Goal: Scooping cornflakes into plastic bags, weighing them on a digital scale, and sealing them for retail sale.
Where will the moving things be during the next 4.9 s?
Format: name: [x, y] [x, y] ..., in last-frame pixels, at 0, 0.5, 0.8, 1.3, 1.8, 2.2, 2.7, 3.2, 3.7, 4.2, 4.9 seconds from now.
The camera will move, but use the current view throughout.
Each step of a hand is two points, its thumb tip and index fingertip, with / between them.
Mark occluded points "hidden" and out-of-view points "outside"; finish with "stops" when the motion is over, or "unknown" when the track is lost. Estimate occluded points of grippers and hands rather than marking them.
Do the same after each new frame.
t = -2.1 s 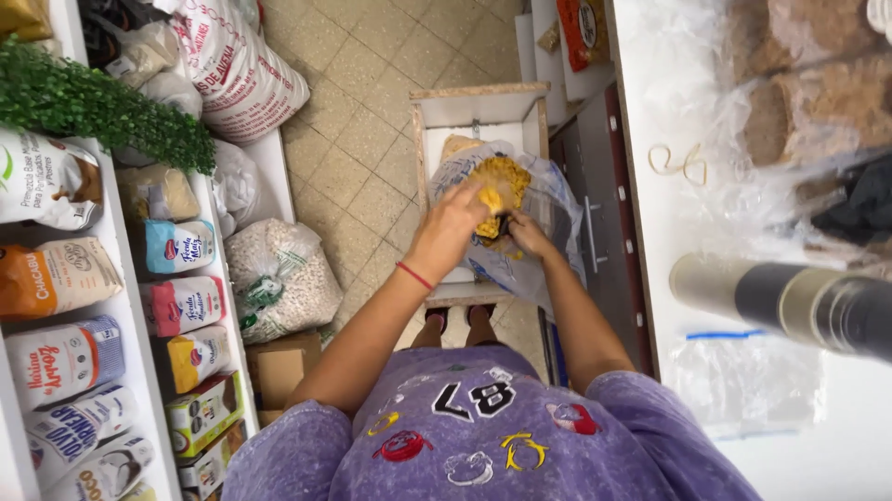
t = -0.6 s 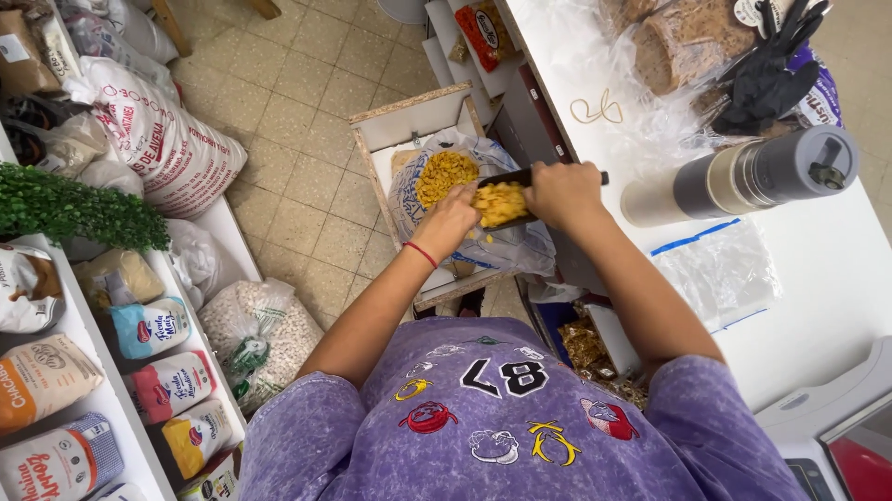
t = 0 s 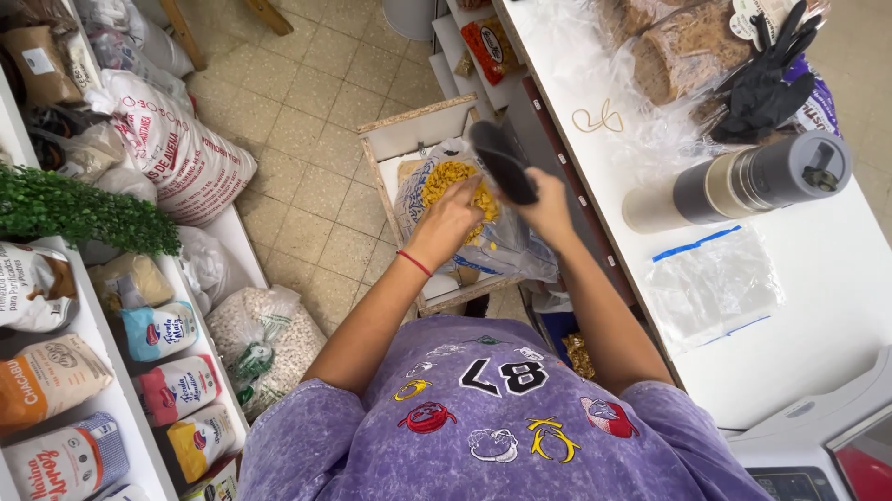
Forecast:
black plastic scoop: [505, 167] [533, 163] [636, 166] [692, 386] outside outside outside outside outside outside outside
small clear bag of cornflakes: [482, 205] [486, 210] [502, 214] [652, 245] [873, 414] outside outside outside outside outside outside
left hand: [479, 224]/[482, 222] [485, 243]/[477, 200] [531, 263]/[494, 157] [675, 327]/[676, 243] outside outside outside outside outside outside outside
right hand: [493, 199]/[507, 186] [501, 199]/[509, 195] [539, 205]/[549, 220] [666, 338]/[677, 341] [800, 482]/[784, 491] outside outside outside outside outside outside

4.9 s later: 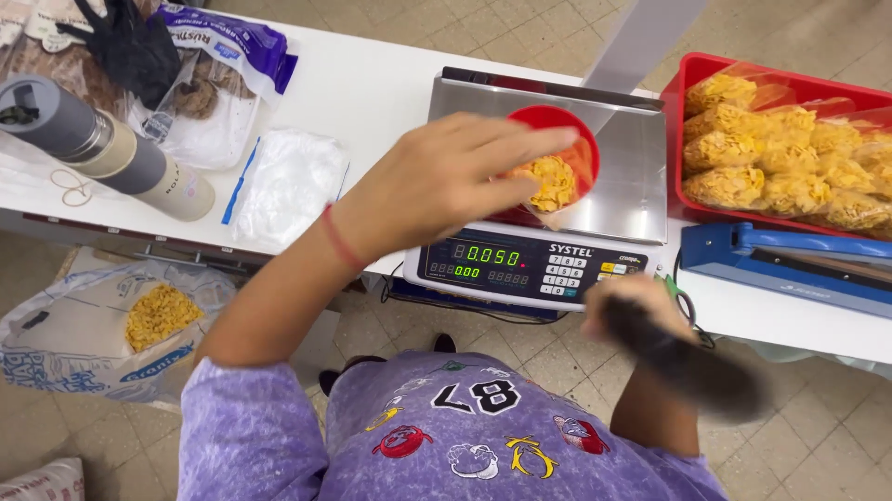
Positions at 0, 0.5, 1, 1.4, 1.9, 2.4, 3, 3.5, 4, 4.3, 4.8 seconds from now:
black plastic scoop: [683, 362] [297, 343] [130, 313] [166, 326] [201, 339] [170, 333] [151, 300] [387, 289] [655, 301] [651, 252] [622, 221]
small clear bag of cornflakes: [546, 184] [546, 184] [546, 184] [546, 184] [546, 184] [546, 184] [546, 184] [546, 184] [546, 184] [567, 162] [578, 158]
left hand: [518, 187]/[525, 189] [199, 339]/[190, 324] [66, 354]/[46, 352] [69, 398]/[29, 369] [50, 393]/[5, 355] [55, 401]/[3, 363] [57, 392]/outside [237, 276]/[243, 241] [471, 176]/[505, 169] [531, 168]/[544, 168] [533, 139]/[516, 158]
right hand: [607, 312]/[591, 321] [346, 344]/[335, 322] [171, 300]/[140, 289] [171, 307]/[178, 303] [195, 322]/[193, 327] [179, 307]/[169, 311] [194, 286]/[171, 270] [439, 313]/[427, 268] [698, 376]/[723, 298] [701, 329]/[728, 244] [667, 304]/[702, 221]

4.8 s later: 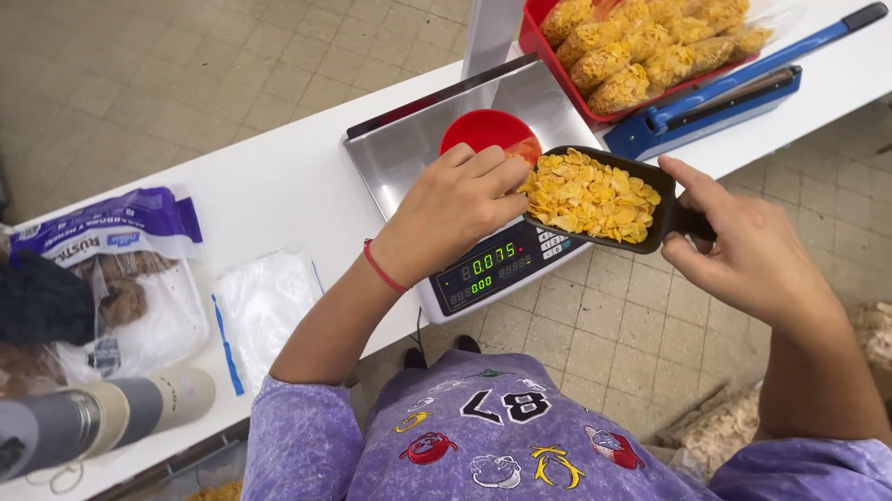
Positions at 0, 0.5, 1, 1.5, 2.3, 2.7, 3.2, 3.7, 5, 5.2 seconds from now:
black plastic scoop: [604, 199] [596, 188] [602, 187] [619, 187] [644, 172] [655, 182] [652, 181] [610, 178] [628, 172] [624, 172]
small clear bag of cornflakes: [524, 161] [524, 167] [525, 173] [525, 180] [511, 184] [514, 180] [514, 180] [512, 180] [503, 154] [503, 146]
left hand: [505, 184]/[502, 207] [509, 180]/[501, 203] [513, 180]/[505, 192] [499, 166]/[492, 192] [488, 182]/[480, 185] [459, 271]/[446, 244] [482, 239]/[481, 217] [491, 194]/[502, 214] [490, 151]/[489, 154] [501, 149]/[502, 152]
right hand: [683, 244]/[663, 166] [655, 225]/[651, 152] [658, 226]/[664, 156] [682, 235]/[673, 168] [708, 221]/[703, 158] [708, 227]/[710, 169] [704, 225]/[711, 165] [690, 200]/[674, 125] [680, 214]/[678, 158] [674, 212]/[674, 156]

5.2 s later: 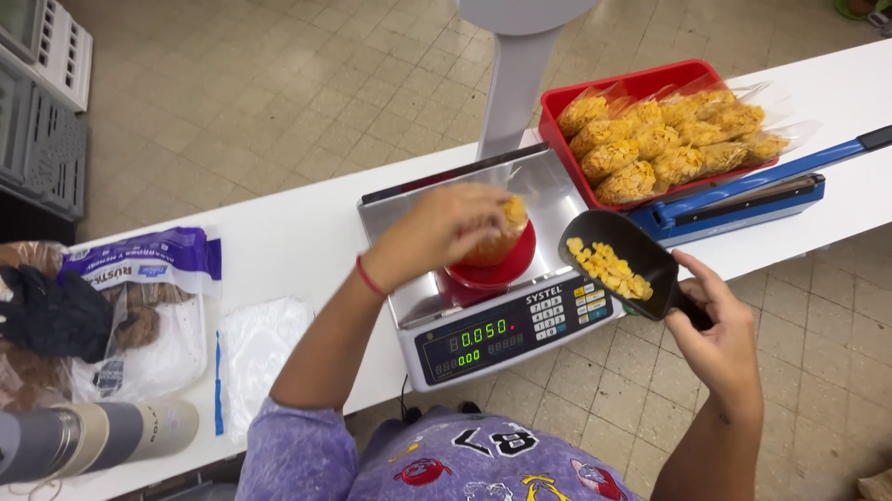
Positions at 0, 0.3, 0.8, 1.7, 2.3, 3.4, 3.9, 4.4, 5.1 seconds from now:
black plastic scoop: [623, 264] [615, 263] [611, 280] [644, 298] [640, 316] [742, 341] [818, 308] [790, 231] [772, 226]
small clear bag of cornflakes: [498, 230] [507, 243] [501, 258] [489, 258] [489, 258] hidden [749, 41] [687, 58] [652, 80]
left hand: [496, 232]/[498, 234] [487, 260]/[485, 263] [483, 286]/[483, 283] [412, 291]/[404, 267] [511, 336]/[507, 198] unknown
right hand: [672, 311]/[673, 255] [665, 311]/[663, 255] [662, 324]/[659, 269] [690, 346]/[709, 291] [682, 370]/[706, 315] [774, 388]/[784, 338] [839, 348]/[839, 299] [817, 256]/[800, 211] [795, 245]/[757, 209]

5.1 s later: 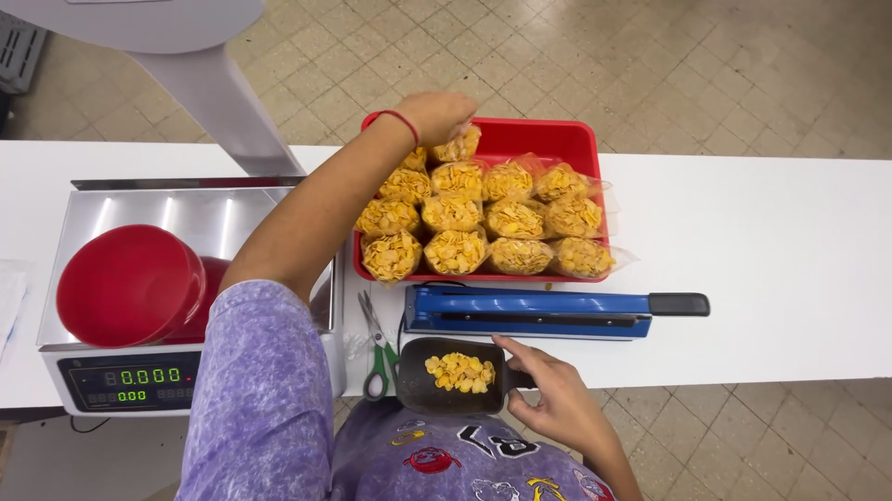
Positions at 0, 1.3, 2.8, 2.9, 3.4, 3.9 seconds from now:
black plastic scoop: [454, 376] outside outside outside [32, 312] [33, 308]
left hand: [465, 130]/[458, 129] outside outside outside outside outside
right hand: [513, 396]/[495, 338] outside/[102, 493] outside/[15, 347] outside/[27, 339] [21, 376]/[65, 327] outside

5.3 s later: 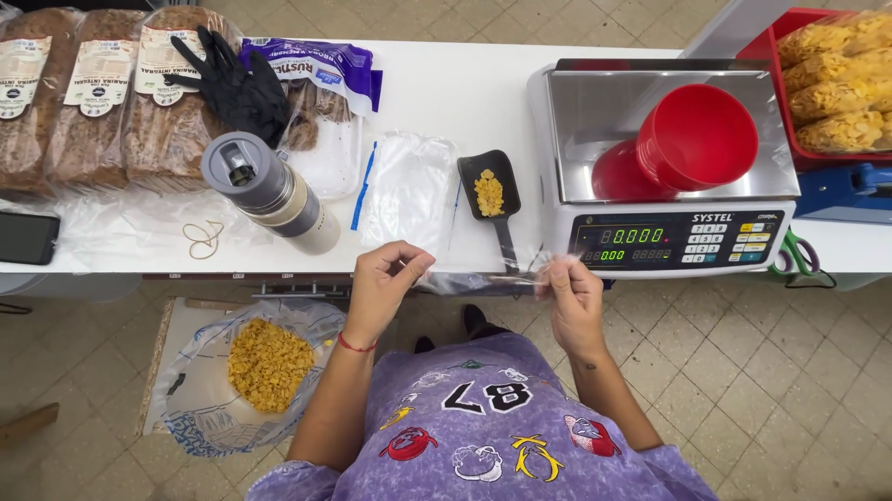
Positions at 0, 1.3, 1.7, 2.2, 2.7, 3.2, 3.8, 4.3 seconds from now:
empty clear plastic bag: [485, 281] [470, 301] [519, 326] [563, 436] outside outside [551, 474] [541, 434]
left hand: [433, 253]/[433, 260] [454, 308]/[454, 308] [491, 354]/[503, 356] [536, 436]/[565, 418] outside/[558, 495] outside [536, 481]/[544, 481] [529, 452]/[530, 455]
right hand: [558, 260]/[543, 285] [478, 323]/[487, 328] [535, 348]/[531, 339] [553, 475]/[557, 459] outside outside [532, 499]/[525, 486] [521, 458]/[518, 451]

